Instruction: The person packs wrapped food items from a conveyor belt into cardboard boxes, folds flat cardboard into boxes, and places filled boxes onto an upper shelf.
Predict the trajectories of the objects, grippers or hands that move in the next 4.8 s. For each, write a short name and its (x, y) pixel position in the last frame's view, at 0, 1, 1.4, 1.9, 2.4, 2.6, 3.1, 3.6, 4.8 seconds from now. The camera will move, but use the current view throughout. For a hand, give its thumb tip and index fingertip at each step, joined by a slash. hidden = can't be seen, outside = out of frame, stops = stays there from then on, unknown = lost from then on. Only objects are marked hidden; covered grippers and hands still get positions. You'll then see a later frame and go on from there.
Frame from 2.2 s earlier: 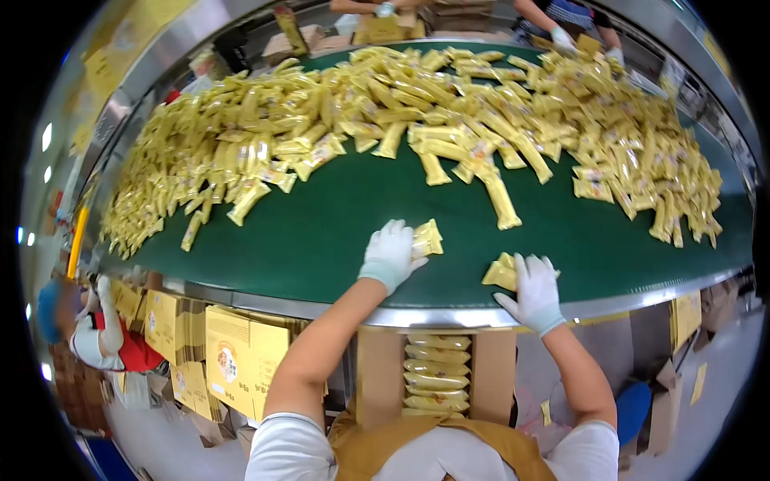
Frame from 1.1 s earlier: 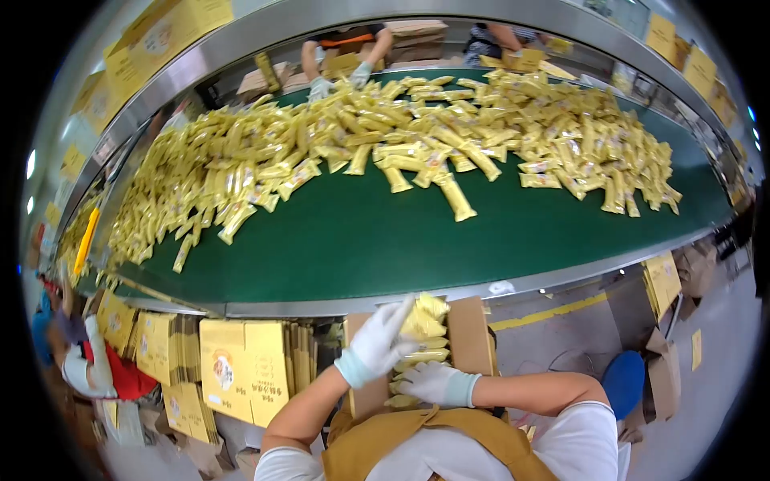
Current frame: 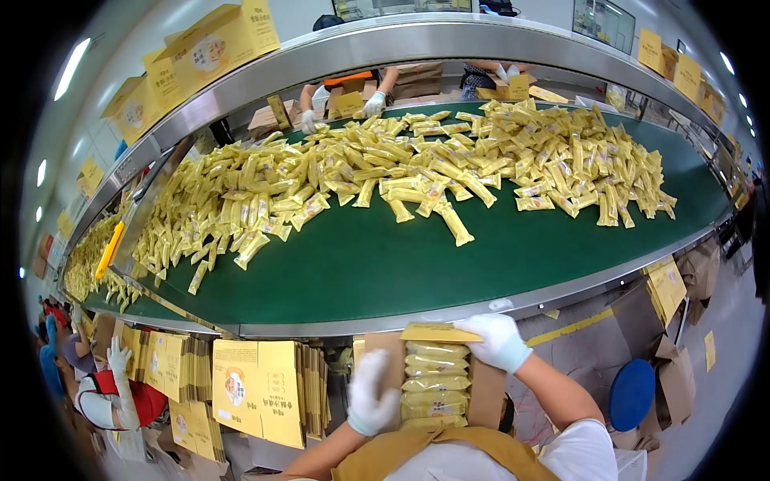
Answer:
yellow cardboard box: (434, 380) (396, 20) (474, 3) (560, 2) stops
yellow cardboard box: hidden (422, 362) (422, 362) (424, 371) (425, 376) (426, 377) (549, 269) (512, 174) (460, 159)
pile of yellow wrapped snacks: (427, 178) (427, 178) (427, 178) (427, 178) (427, 178) (427, 178) (427, 178) (427, 178) (417, 208)
left hand: (397, 387)/(382, 354) (337, 34)/(319, 21) (337, 34)/(314, 23) (378, 360)/(343, 350) (379, 358)/(357, 353) (367, 355)/(354, 350) (407, 320)/(400, 297) (417, 286)/(405, 260) (425, 294)/(431, 271)
right hand: (462, 336)/(458, 326) (485, 25)/(475, 6) (423, 27)/(433, 8) (487, 349)/(494, 338) (485, 349)/(486, 338) (496, 358)/(493, 343) (570, 343)/(577, 327) (522, 221)/(524, 217) (489, 193)/(489, 183)

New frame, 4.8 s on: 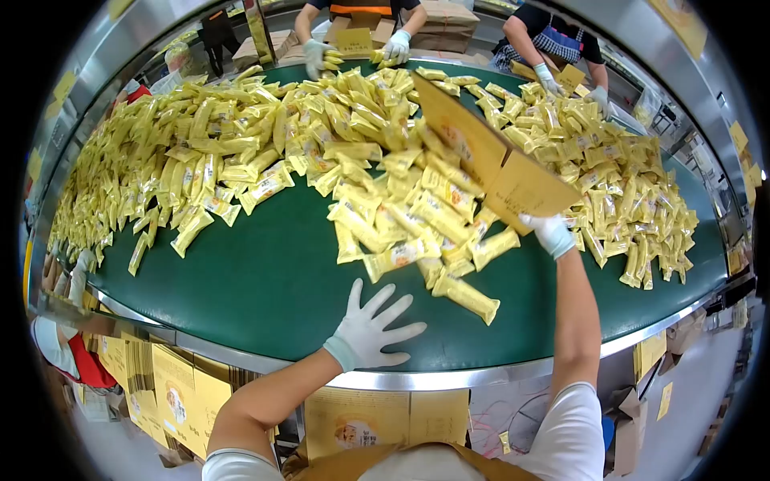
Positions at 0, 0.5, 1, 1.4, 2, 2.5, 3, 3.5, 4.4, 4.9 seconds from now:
yellow cardboard box: (493, 159) (420, 239) (419, 256) outside outside (373, 475) outside (392, 475) (409, 449) (391, 464)
pile of yellow wrapped snacks: (415, 216) (355, 263) (321, 256) stops
left hand: (404, 356)/(418, 330) (455, 368)/(465, 349) (361, 362)/(371, 339) outside outside (372, 480)/(342, 470) outside/(385, 462) outside/(422, 464) (367, 432)/(375, 423) (351, 459)/(343, 447)
right hand: (520, 217)/(521, 201) (468, 304)/(469, 286) (445, 349)/(450, 334) (502, 464)/(509, 437) (531, 467)/(545, 435) outside/(437, 480) outside/(472, 438) (441, 456)/(474, 414) outside/(481, 454) (418, 480)/(457, 444)

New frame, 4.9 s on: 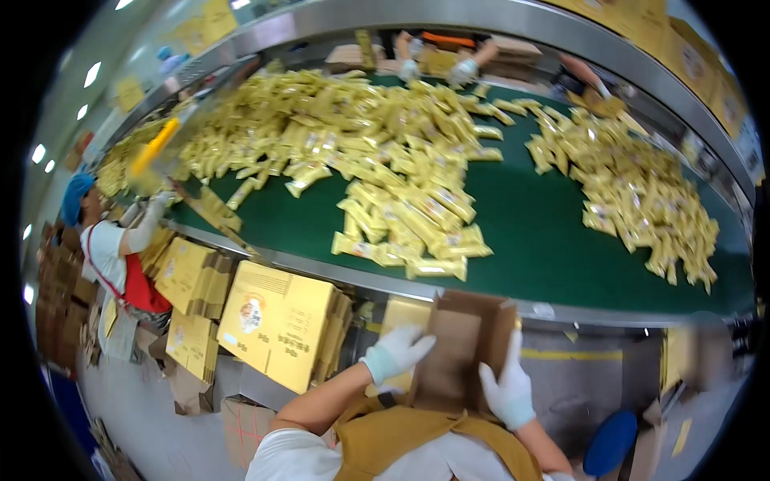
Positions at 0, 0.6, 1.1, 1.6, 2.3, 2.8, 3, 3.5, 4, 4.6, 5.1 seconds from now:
bunch of yellow wrapped snacks: hidden hidden hidden hidden (417, 244) (428, 241) (436, 249) (431, 259) (420, 270) (407, 235) (406, 243)
bunch of yellow wrapped snacks: hidden hidden hidden hidden (516, 277) (477, 270) (489, 267) (505, 258) (493, 253) (458, 242) (508, 265)
left hand: (434, 342)/(424, 340) (409, 292)/(395, 264) (420, 239)/(404, 221) (435, 270)/(436, 246) (406, 251)/(420, 233) (425, 255)/(430, 232) (430, 259)/(445, 245) (425, 264)/(438, 244) (417, 290)/(429, 248) (411, 259)/(399, 223) (414, 268)/(403, 231)
right hand: (484, 373)/(519, 335) (511, 284)/(518, 263) (446, 271)/(444, 238) (491, 290)/(495, 252) (521, 289)/(526, 272) (479, 286)/(485, 267) (496, 281)/(498, 265) (510, 272)/(514, 250) (491, 278)/(502, 248) (459, 270)/(466, 237) (502, 292)/(512, 255)

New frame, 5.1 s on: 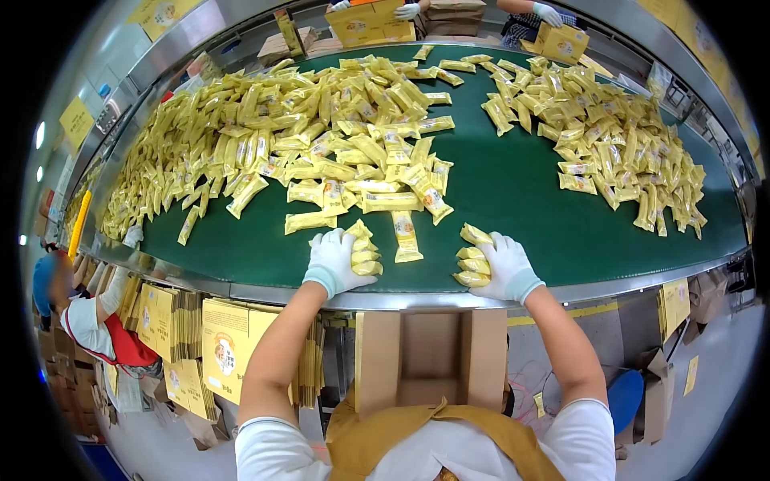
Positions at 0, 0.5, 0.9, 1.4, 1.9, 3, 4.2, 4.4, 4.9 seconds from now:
bunch of yellow wrapped snacks: (359, 251) (325, 288) (450, 356) (435, 338) stops
bunch of yellow wrapped snacks: (478, 257) (474, 329) (420, 386) (420, 389) (430, 379) stops
bunch of yellow wrapped snacks: hidden hidden hidden hidden hidden (389, 245) (378, 192) (377, 200) (375, 242)
bunch of yellow wrapped snacks: hidden hidden hidden hidden hidden (490, 256) (429, 282) (466, 255) (480, 248)
left hand: (371, 279)/(351, 239) (305, 305)/(333, 259) (448, 387)/(464, 315) (439, 347)/(453, 313) (386, 281)/(406, 260) (388, 261)/(372, 235) (386, 209)/(366, 192) (379, 224)/(365, 197) (371, 263)/(364, 235)
right hand: (476, 288)/(482, 244) (480, 366)/(472, 287) (422, 410)/(403, 377) (421, 389)/(418, 375) (457, 273)/(450, 263) (492, 281)/(499, 250) (436, 276)/(425, 276) (480, 259)/(474, 250) (498, 249)/(494, 242)

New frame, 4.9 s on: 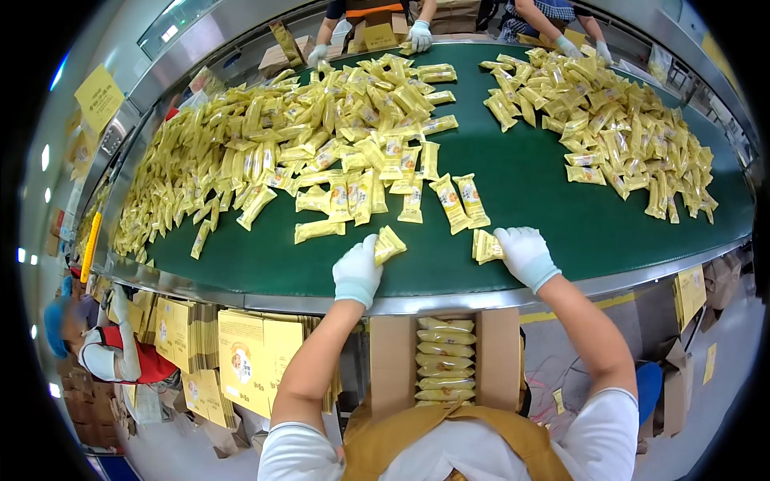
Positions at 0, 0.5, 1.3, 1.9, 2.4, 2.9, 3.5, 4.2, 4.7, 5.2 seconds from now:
bunch of yellow wrapped snacks: (384, 247) (384, 259) (340, 220) (381, 215) (396, 259) (368, 297) (460, 361) (450, 344) (442, 337) (442, 337)
bunch of yellow wrapped snacks: (490, 247) (497, 257) (428, 242) (441, 233) (470, 253) (440, 377) (429, 393) (435, 396) (441, 380) (441, 380)
left hand: (381, 268)/(373, 240) (395, 280)/(368, 234) (335, 195)/(343, 190) (400, 234)/(371, 201) (407, 288)/(382, 226) (340, 238)/(350, 264) (461, 382)/(463, 320) (443, 366)/(464, 321) (351, 199)/(322, 185) (451, 245)/(421, 199)
right hand: (508, 247)/(503, 240) (499, 287)/(507, 234) (417, 267)/(440, 229) (434, 257)/(448, 221) (473, 284)/(473, 241) (460, 399)/(441, 369) (427, 403)/(408, 373) (434, 409)/(428, 384) (443, 387)/(451, 385) (451, 346)/(446, 343)

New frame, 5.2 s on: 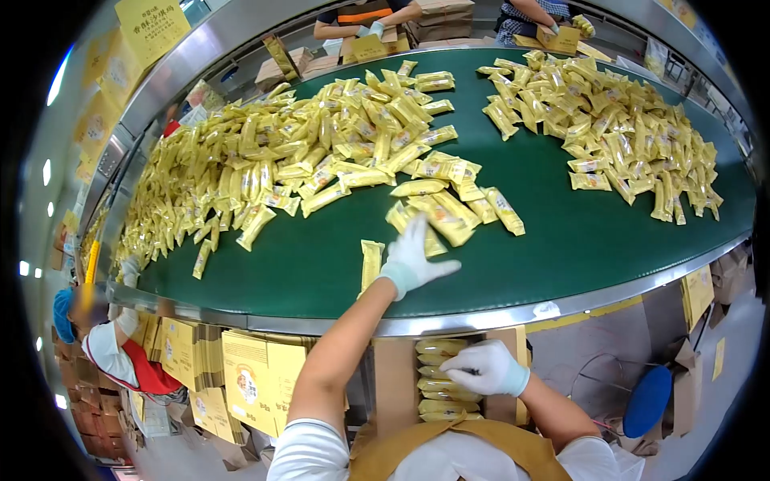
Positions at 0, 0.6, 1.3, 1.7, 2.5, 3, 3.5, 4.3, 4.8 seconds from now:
yellow cardboard box: (448, 381) (448, 381) (448, 381) (448, 381) (448, 381) (448, 381) (467, 359) (481, 330) (558, 71)
bunch of yellow wrapped snacks: hidden hidden (413, 239) (450, 250) (375, 324) (443, 375) (443, 368) (496, 324) (607, 47)
bunch of yellow wrapped snacks: hidden (482, 219) (476, 269) (510, 268) (459, 412) (445, 416) (468, 409) (458, 356) (512, 49)
left hand: (454, 265)/(421, 217) (351, 281)/(337, 270) (404, 259)/(401, 235) (442, 266)/(436, 246) (390, 352)/(348, 293) (454, 403)/(462, 372) (468, 429)/(469, 376) (463, 402)/(404, 359) (496, 201)/(341, 83)
right hand: (454, 370)/(450, 367) (488, 234)/(487, 207) (484, 285)/(486, 262) (507, 284)/(518, 252) (464, 425)/(453, 405) (455, 419)/(440, 413) (478, 328)/(487, 315) (537, 313)/(547, 319) (688, 195)/(668, 151)

